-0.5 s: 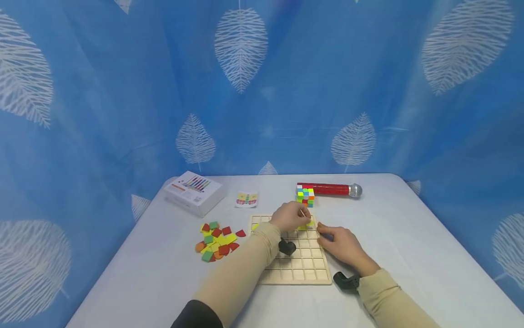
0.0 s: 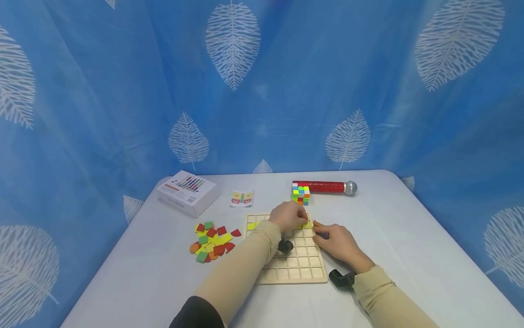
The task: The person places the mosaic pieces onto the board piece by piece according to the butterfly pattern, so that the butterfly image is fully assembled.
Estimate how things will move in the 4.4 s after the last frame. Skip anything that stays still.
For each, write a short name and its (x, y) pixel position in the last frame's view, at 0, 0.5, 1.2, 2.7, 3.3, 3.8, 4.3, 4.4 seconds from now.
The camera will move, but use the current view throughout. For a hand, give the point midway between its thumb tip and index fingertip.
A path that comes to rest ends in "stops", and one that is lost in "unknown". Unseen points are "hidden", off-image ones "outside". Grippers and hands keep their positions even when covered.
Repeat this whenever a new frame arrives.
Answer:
yellow square tile: hidden hidden hidden (239, 229) (250, 235) stops
left hand: (309, 223) (309, 226) (228, 218) (239, 230) (252, 239) (251, 241) (236, 230) (217, 230)

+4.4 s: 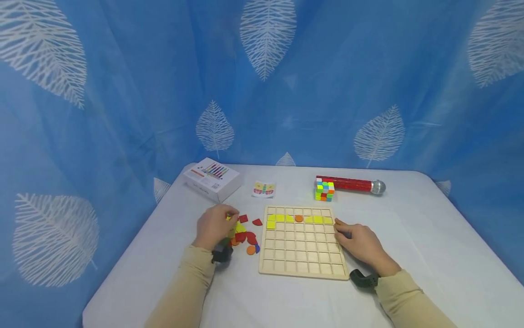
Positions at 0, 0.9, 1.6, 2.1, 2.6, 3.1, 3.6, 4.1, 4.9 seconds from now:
orange round tile: (217, 232) (218, 227) (276, 221) (281, 226) stops
yellow square tile: hidden hidden hidden hidden hidden (240, 228) (243, 228) (243, 228) (255, 220)
left hand: (239, 219) (220, 226) (277, 221) (283, 228) (271, 218) (239, 225) (244, 232) (244, 231) (257, 219)

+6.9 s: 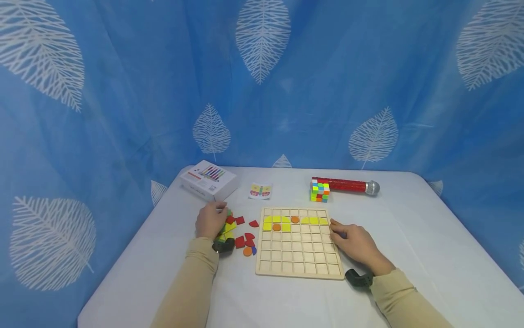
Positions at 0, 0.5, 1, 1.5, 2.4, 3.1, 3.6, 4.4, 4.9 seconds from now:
green square tile: (228, 212) (229, 213) (232, 209) (253, 213) (297, 228) stops
left hand: (228, 208) (230, 212) (232, 207) (256, 209) (300, 224) (301, 229) (300, 233) (237, 222) (232, 232)

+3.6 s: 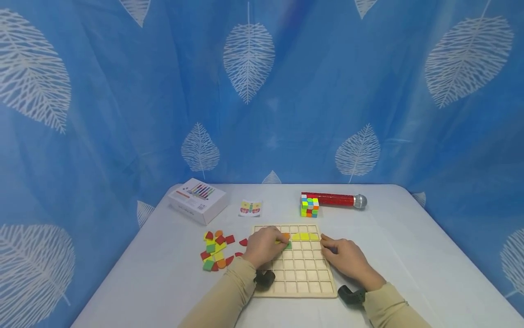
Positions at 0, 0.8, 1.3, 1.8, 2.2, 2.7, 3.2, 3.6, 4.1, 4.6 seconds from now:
yellow square tile: hidden hidden (223, 244) (223, 243) (223, 244) (229, 242) (273, 240) (299, 243) stops
left hand: (290, 247) (227, 238) (222, 249) (222, 249) (224, 249) (230, 242) (277, 237) (301, 240) (301, 242) (286, 236)

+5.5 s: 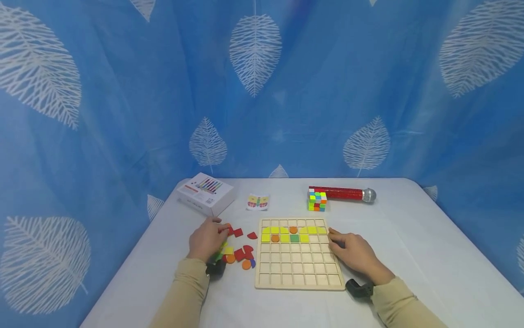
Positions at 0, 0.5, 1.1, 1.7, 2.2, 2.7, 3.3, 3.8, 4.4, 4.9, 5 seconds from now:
orange round tile: (226, 225) (226, 225) (241, 221) (310, 233) (315, 239) stops
yellow square tile: hidden hidden hidden (218, 235) (218, 235) (218, 235) (217, 235) (218, 233) (218, 232) (223, 223) (237, 222)
left hand: (229, 232) (229, 227) (242, 221) (312, 232) (318, 238) (273, 227) (214, 238) (219, 237) (218, 237) (224, 224) (238, 222)

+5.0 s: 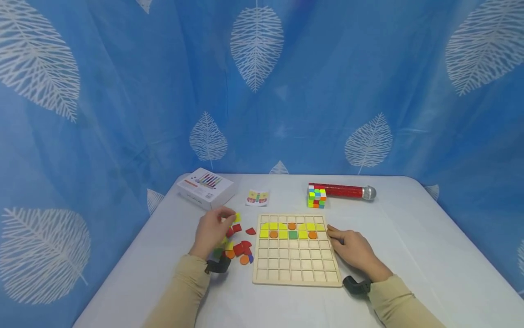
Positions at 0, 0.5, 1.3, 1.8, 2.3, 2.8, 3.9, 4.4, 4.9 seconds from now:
yellow square tile: (236, 218) (314, 230) (324, 236) stops
left hand: (237, 218) (316, 228) (327, 235) (327, 235) unknown

